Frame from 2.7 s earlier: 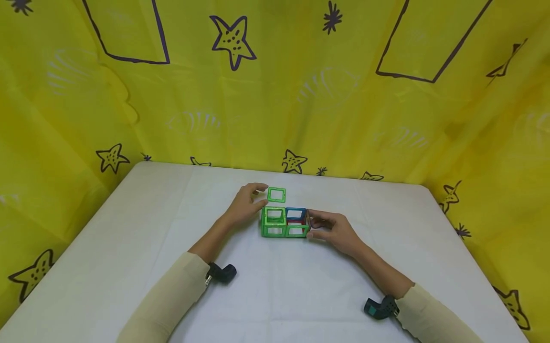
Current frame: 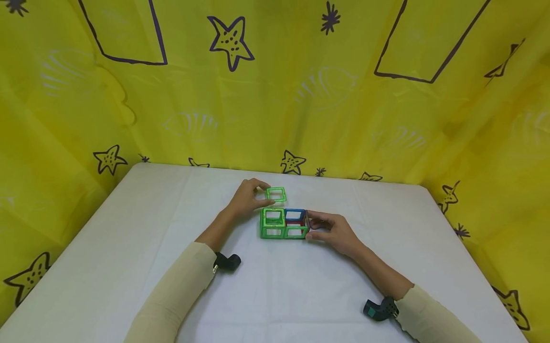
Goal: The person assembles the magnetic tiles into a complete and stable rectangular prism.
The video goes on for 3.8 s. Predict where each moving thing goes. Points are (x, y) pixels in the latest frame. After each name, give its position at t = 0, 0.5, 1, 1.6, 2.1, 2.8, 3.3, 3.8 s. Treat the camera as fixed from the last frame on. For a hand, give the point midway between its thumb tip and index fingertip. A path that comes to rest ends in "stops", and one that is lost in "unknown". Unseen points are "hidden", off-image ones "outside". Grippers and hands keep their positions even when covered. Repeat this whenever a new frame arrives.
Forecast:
green square magnetic tile: (276, 194) (279, 193) (286, 193) (296, 208) (298, 214) stops
left hand: (275, 195) (278, 193) (284, 195) (293, 209) (297, 216) (296, 219) (296, 218) (275, 224)

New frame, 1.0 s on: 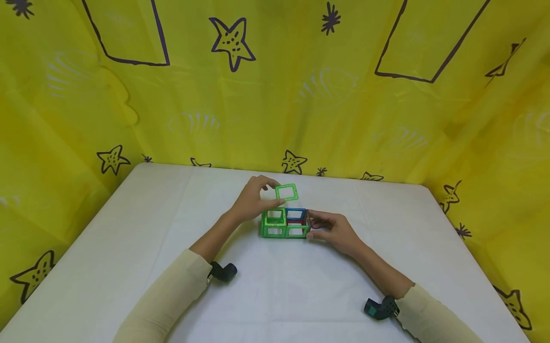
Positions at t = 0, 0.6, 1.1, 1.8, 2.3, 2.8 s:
green square magnetic tile: (287, 192) (297, 208) (299, 213) stops
left hand: (285, 195) (294, 209) (298, 215) (297, 218) (297, 217) (276, 223)

